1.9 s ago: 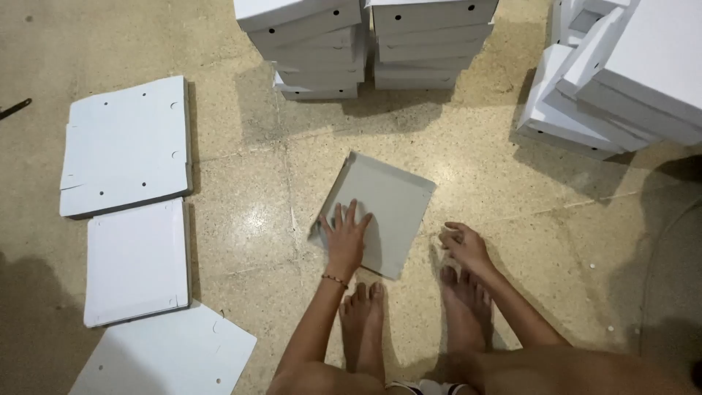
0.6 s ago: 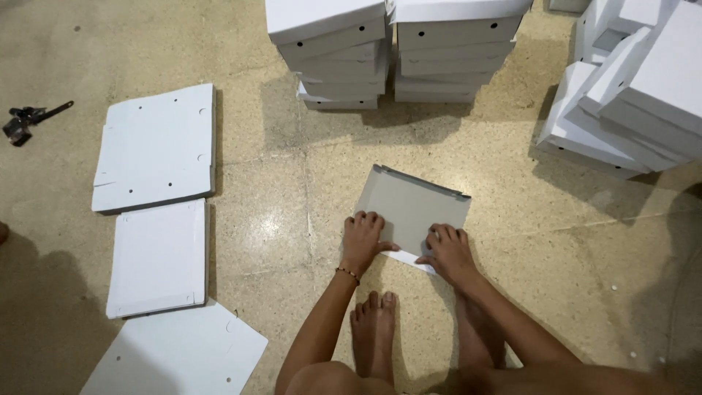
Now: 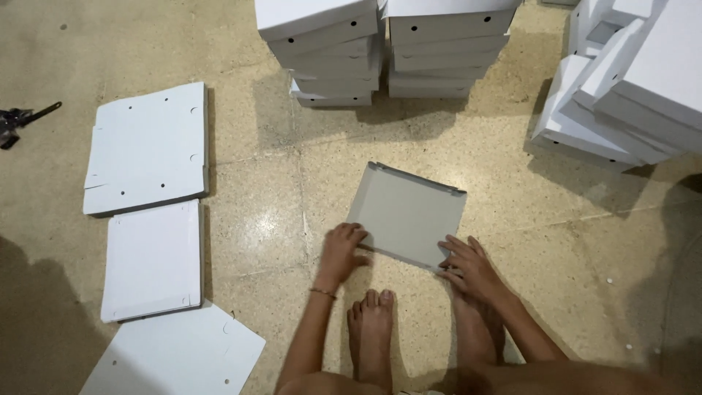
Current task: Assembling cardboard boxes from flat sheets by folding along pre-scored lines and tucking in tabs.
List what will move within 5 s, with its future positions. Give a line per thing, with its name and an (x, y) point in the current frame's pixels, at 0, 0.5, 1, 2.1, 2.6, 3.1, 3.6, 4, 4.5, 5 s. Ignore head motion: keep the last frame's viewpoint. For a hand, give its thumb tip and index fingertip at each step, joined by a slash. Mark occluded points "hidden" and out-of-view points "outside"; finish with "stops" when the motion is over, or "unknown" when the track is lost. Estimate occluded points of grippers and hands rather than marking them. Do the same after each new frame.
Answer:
grey and white cardboard box tray: (406, 215) (405, 211) (410, 208) (405, 225) (400, 218) (389, 224) stops
left hand: (369, 261)/(367, 235) (357, 243)/(356, 231) (400, 258)/(395, 233) (388, 278)/(387, 270) (413, 290)/(406, 261) (425, 273)/(425, 272) (425, 281)/(424, 275) (418, 275)/(420, 271) (417, 268)/(422, 262) (420, 268)/(423, 263)
right hand: (439, 275)/(444, 269) (446, 255)/(456, 244) (439, 265)/(442, 263) (468, 248)/(470, 243) (451, 258)/(460, 238) (436, 260)/(438, 263) (432, 264)/(431, 268) (432, 270)/(427, 275) (432, 261)/(430, 266) (428, 266)/(429, 266)

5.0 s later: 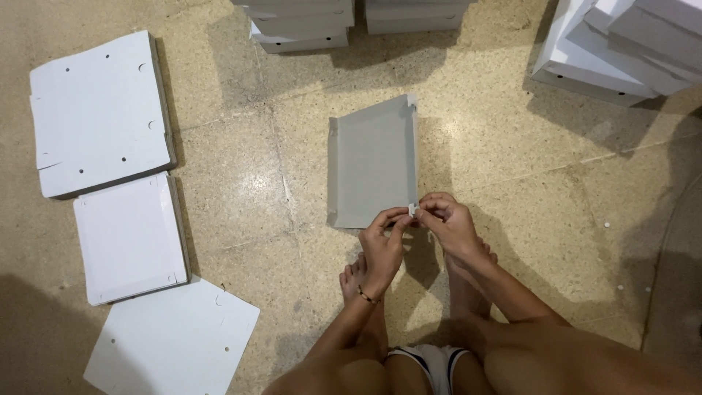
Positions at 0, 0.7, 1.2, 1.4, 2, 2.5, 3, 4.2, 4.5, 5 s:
grey and white cardboard box tray: (373, 167) (372, 165) (369, 165) (368, 164) (361, 162) (377, 163) (376, 225) stops
left hand: (409, 215)/(411, 209) (411, 217)/(411, 208) (412, 218)/(408, 207) (413, 220)/(406, 207) (411, 215)/(406, 205) (410, 204)/(418, 196) (422, 182)/(431, 178) (433, 192)/(426, 183) (427, 200)/(423, 195) (430, 204)/(425, 196)
right hand: (417, 211)/(419, 210) (418, 213)/(419, 211) (416, 211)/(417, 210) (417, 212)/(417, 210) (418, 213)/(415, 205) (421, 217)/(424, 202) (433, 196)/(432, 182) (428, 202)/(433, 191) (437, 198)/(437, 194) (429, 200)/(430, 198)

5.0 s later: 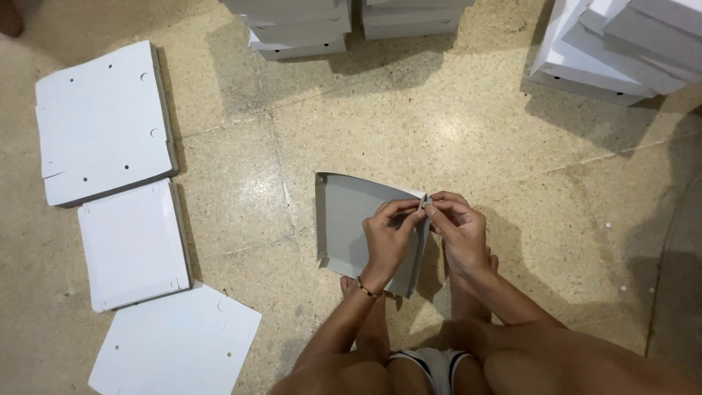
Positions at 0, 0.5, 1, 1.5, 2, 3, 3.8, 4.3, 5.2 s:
grey and white cardboard box tray: (367, 232) (371, 232) (357, 209) (378, 215) (370, 206) (357, 202) (363, 202) (360, 200) (358, 190)
left hand: (425, 211)/(421, 203) (426, 217)/(426, 208) (421, 200)/(417, 192) (361, 142)/(358, 151) (436, 244)/(419, 223) (431, 237)/(408, 211) (429, 239)/(413, 215) (416, 229)/(405, 213) (409, 225)/(401, 217)
right hand: (424, 207)/(426, 205) (429, 206)/(432, 204) (418, 228)/(413, 201) (390, 256)/(404, 206) (419, 203)/(422, 196) (425, 234)/(416, 225) (417, 220)/(422, 210) (423, 211)/(418, 214) (417, 223)/(410, 217)

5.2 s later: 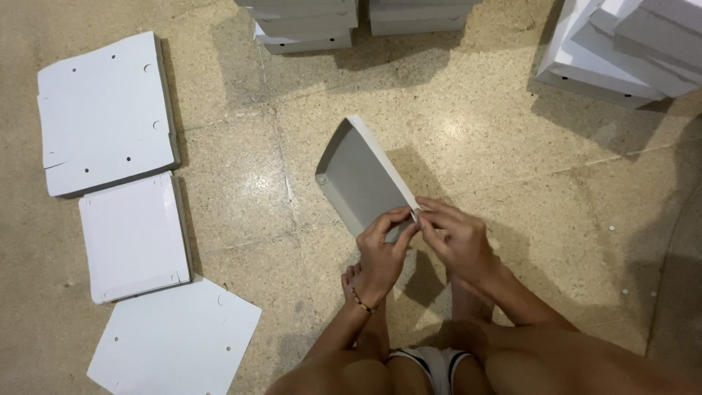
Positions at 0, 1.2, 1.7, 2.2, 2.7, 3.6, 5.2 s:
grey and white cardboard box tray: (365, 184) (359, 239) (359, 227) (372, 218) (369, 218) (367, 217) (387, 210)
left hand: (416, 221)/(408, 213) (374, 170)/(364, 177) (399, 195)/(397, 196) (422, 195)/(424, 196) (423, 205)/(425, 203) (424, 208)/(425, 201) (330, 204)/(329, 188)
right hand: (424, 219)/(417, 213) (416, 226)/(416, 201) (416, 224)/(414, 198) (429, 206)/(445, 196) (433, 205)/(433, 203) (431, 207)/(433, 204) (453, 190)/(454, 175)

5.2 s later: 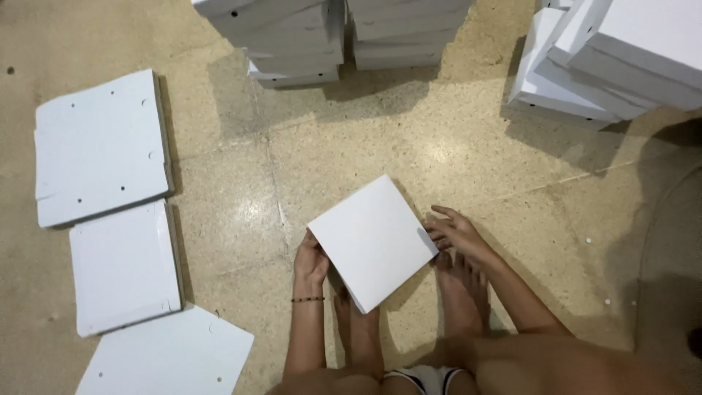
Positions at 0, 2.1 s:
left hand: (318, 237)/(317, 221) (317, 307)/(316, 302)

